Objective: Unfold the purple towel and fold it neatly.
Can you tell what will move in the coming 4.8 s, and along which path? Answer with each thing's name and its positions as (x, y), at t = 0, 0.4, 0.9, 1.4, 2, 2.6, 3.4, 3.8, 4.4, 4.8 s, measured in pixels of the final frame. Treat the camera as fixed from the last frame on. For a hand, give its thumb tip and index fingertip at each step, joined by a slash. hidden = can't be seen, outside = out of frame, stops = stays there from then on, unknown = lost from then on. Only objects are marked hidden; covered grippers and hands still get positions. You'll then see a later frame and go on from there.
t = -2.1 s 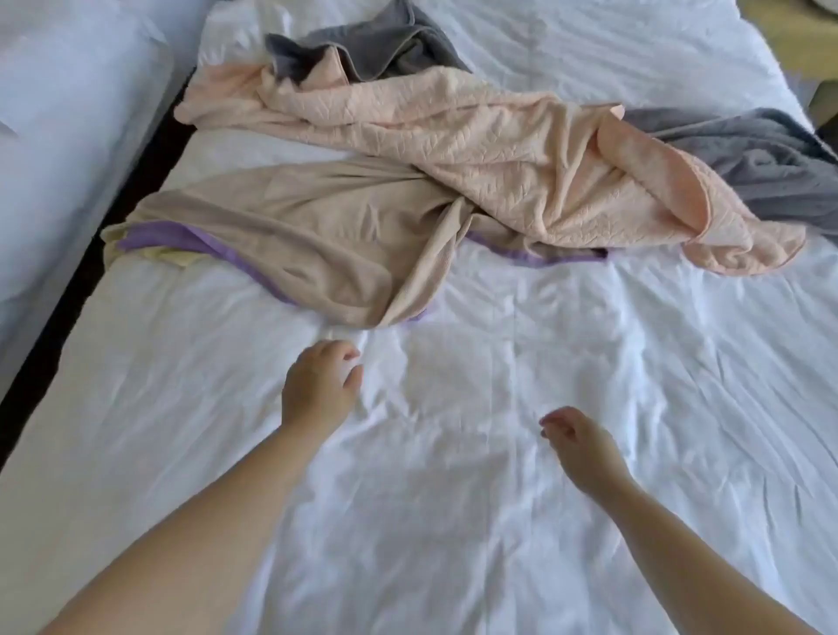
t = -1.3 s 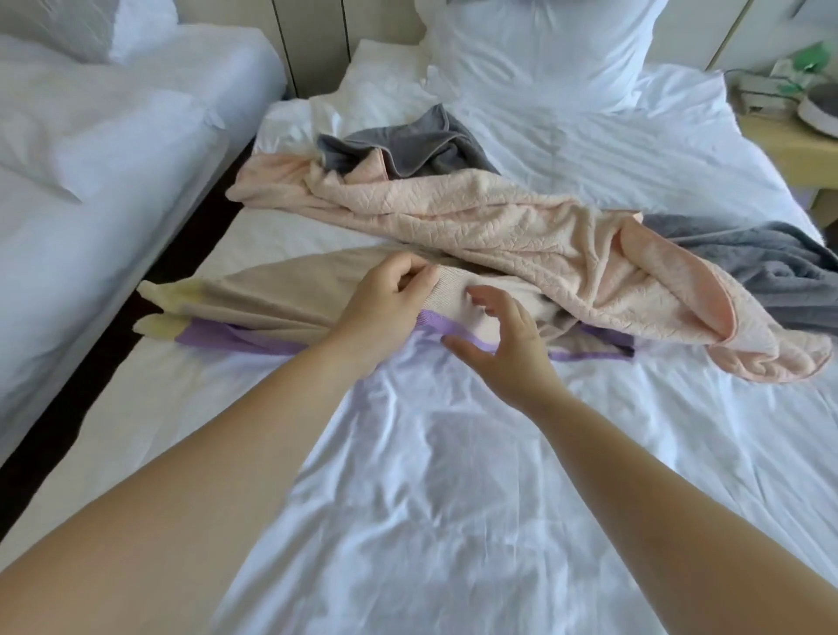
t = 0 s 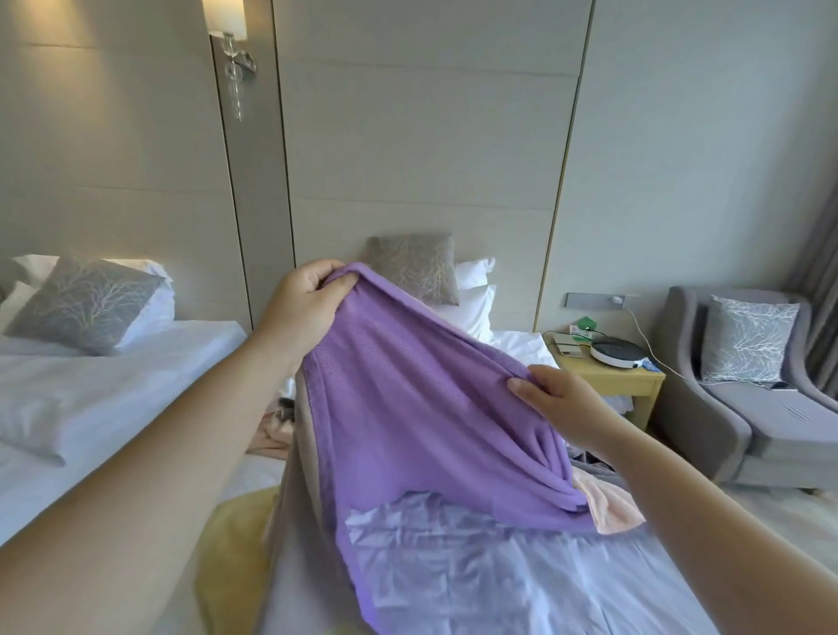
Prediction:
purple, beige and yellow towel: (412, 419) (469, 464) (432, 436) (440, 465) (429, 480) (395, 545) (370, 539) (388, 492) (395, 492) (403, 498)
left hand: (351, 267)/(370, 273) (478, 366)/(469, 372) (395, 307)/(381, 326) (430, 369)/(437, 364) (315, 352)/(325, 347) (301, 363)/(314, 362) (338, 388)/(310, 372) (321, 305)/(294, 312) (254, 309)/(240, 323) (300, 287)/(285, 301)
right hand: (506, 380)/(543, 398) (471, 335)/(470, 350) (498, 386)/(517, 404) (466, 404)/(466, 380) (485, 372)/(511, 385) (418, 484)/(432, 486) (377, 344)/(388, 360) (442, 441)/(443, 424) (497, 447)/(509, 433) (448, 364)/(456, 389)

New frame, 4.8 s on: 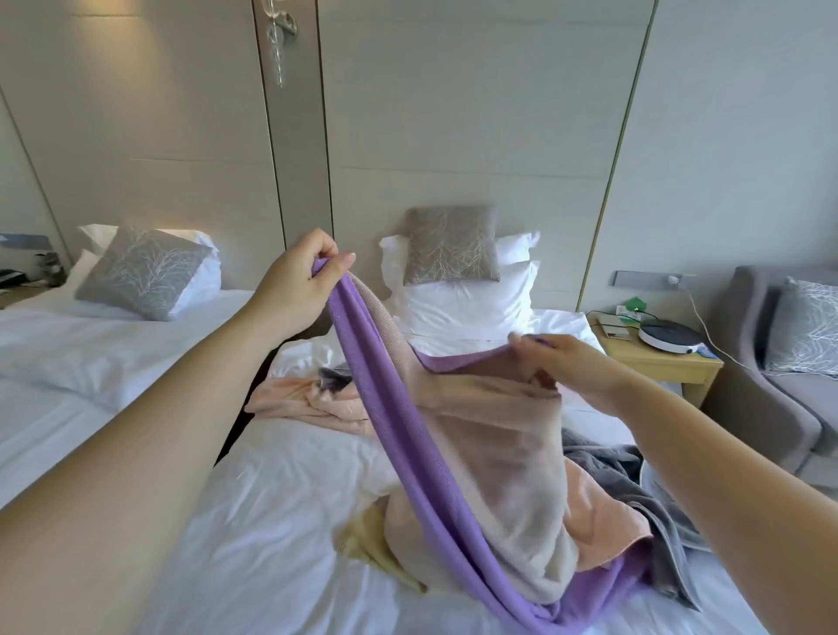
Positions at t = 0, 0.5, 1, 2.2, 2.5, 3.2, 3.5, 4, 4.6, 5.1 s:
purple, beige and yellow towel: (452, 478) (474, 497) (454, 509) (451, 511) (420, 475) (437, 494) (424, 474) (436, 489) (441, 487) (435, 473)
left hand: (348, 253)/(332, 268) (444, 268)/(424, 273) (429, 292)/(390, 300) (435, 364)/(455, 361) (335, 299)/(345, 297) (397, 330)/(407, 333) (320, 294)/(330, 299) (367, 303)/(386, 306) (418, 303)/(439, 319) (388, 294)/(407, 296)
right hand: (503, 340)/(510, 367) (450, 386)/(434, 367) (404, 383)/(407, 379) (491, 488)/(503, 476) (494, 361)/(498, 372) (511, 433)/(532, 427) (542, 389)/(573, 386) (548, 378)/(545, 364) (455, 367)/(441, 357) (495, 329)/(513, 323)

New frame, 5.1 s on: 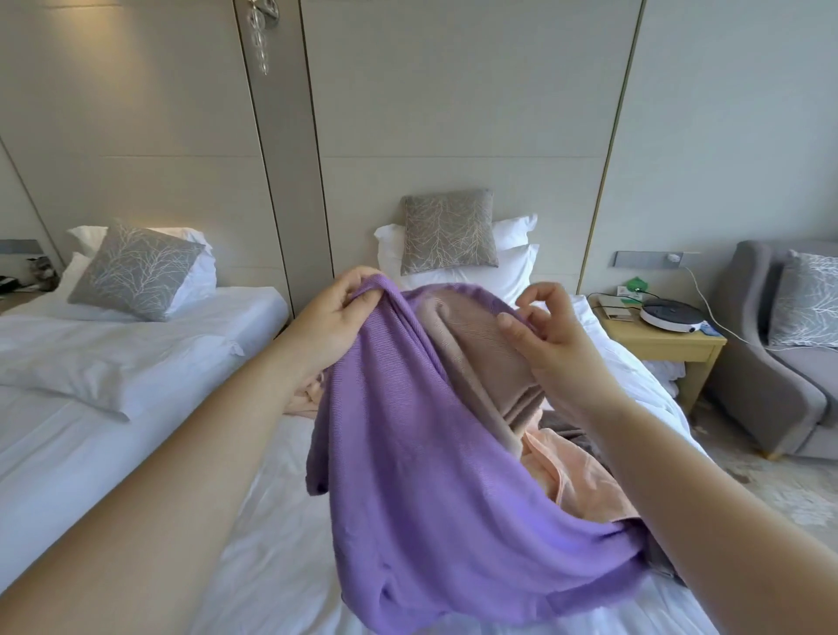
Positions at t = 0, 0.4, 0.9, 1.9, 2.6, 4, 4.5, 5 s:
purple, beige and yellow towel: (439, 471) (455, 497) (430, 479) (456, 524) (467, 528) (487, 512) (478, 517) (477, 516)
left hand: (382, 285)/(402, 287) (424, 335)/(435, 337) (308, 285)/(312, 278) (427, 339)/(430, 344) (472, 407)/(451, 382) (441, 327)/(452, 337) (483, 344)/(495, 336) (491, 346)/(486, 338)
right hand: (497, 318)/(515, 311) (439, 365)/(426, 363) (503, 432)/(513, 433) (498, 403)/(509, 394) (487, 381)/(487, 363) (534, 346)/(525, 346) (507, 332)/(486, 332) (493, 343)/(487, 326)

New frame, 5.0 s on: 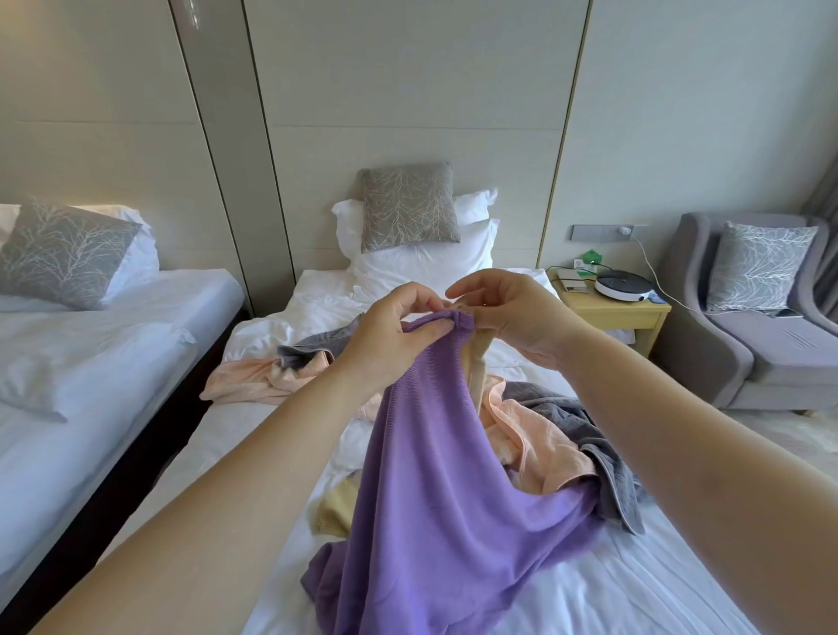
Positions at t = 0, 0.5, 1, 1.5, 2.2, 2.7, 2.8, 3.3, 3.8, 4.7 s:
purple, beige and yellow towel: (443, 495) (446, 502) (442, 494) (441, 494) (447, 467) (380, 457) (356, 465) (314, 472) (398, 479) (406, 467)
left hand: (452, 322)/(446, 313) (469, 341)/(461, 331) (454, 324)/(445, 318) (448, 316)/(430, 326) (408, 263)/(415, 249) (257, 210)/(270, 204) (231, 212)/(247, 210) (64, 210)/(68, 207) (426, 329)/(428, 322) (405, 281)/(404, 259)
right hand: (454, 318)/(448, 300) (452, 315)/(464, 301) (467, 317)/(467, 299) (463, 308)/(466, 305) (429, 352)/(437, 359) (357, 390)/(369, 406) (334, 388)/(340, 400) (379, 427)/(388, 428) (401, 299)/(417, 333) (424, 293)/(427, 331)

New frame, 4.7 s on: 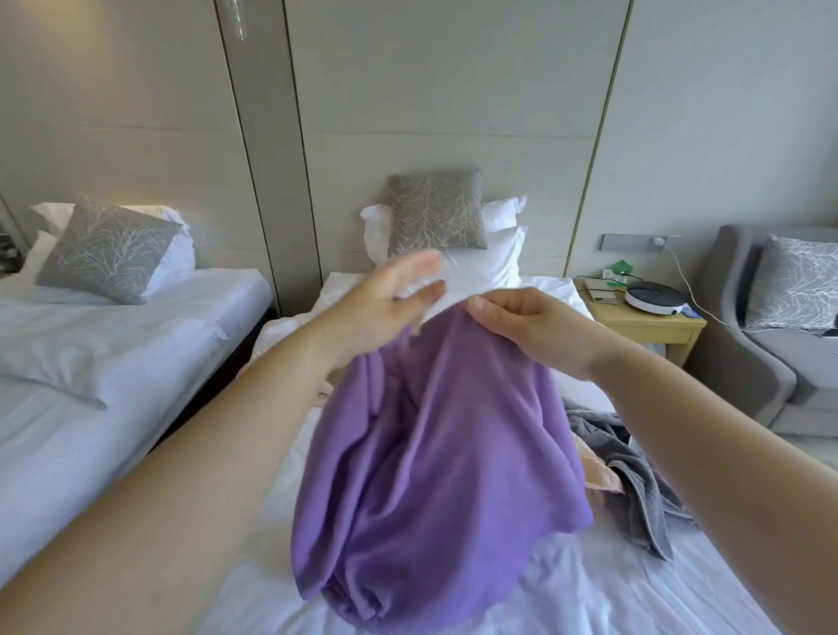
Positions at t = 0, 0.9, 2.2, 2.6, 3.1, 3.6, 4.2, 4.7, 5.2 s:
purple, beige and yellow towel: (439, 471) (461, 442) (435, 452) (434, 461) (428, 460) (424, 457) (472, 516) (472, 518) (468, 536)
left hand: (443, 287)/(442, 265) (388, 224)/(382, 241) (446, 270)/(458, 272) (429, 262)/(444, 262) (426, 259)/(444, 261) (424, 258)/(441, 260) (510, 382)/(510, 362) (503, 376)/(520, 367) (487, 359)/(459, 346)
right hand: (465, 300)/(464, 337) (527, 368)/(514, 354) (502, 444)/(493, 433) (500, 436)/(520, 434) (478, 432)/(491, 446) (481, 395)/(462, 385) (491, 361)/(498, 356) (516, 374)/(529, 362) (529, 362)/(514, 362)

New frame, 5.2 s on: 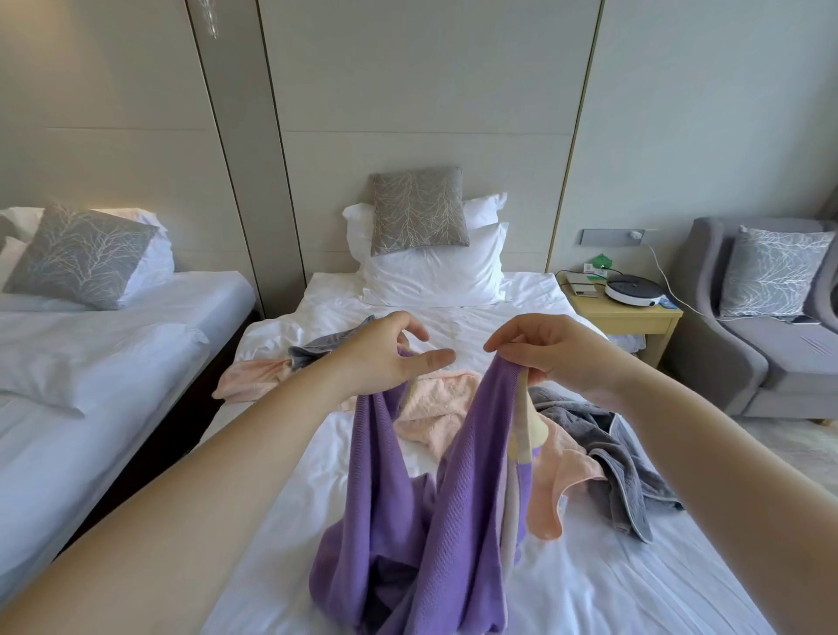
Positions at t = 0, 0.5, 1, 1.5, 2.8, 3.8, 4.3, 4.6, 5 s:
purple, beige and yellow towel: (445, 524) (436, 514) (424, 490) (419, 494) (391, 424) (385, 452) (393, 454) (387, 442) (390, 445)
left hand: (460, 351)/(434, 340) (423, 345)/(429, 342) (454, 323)/(439, 335) (442, 327)/(445, 325) (314, 198)/(306, 181) (338, 230)/(328, 214) (306, 261)/(296, 247) (347, 244)/(339, 228) (354, 243)/(346, 229)
right hand: (502, 353)/(487, 353) (488, 386)/(465, 379) (454, 345)/(457, 351) (450, 346)/(450, 338) (509, 470)/(521, 462) (471, 476)/(481, 478) (527, 405)/(528, 390) (470, 473)/(468, 474) (464, 440)/(448, 444)

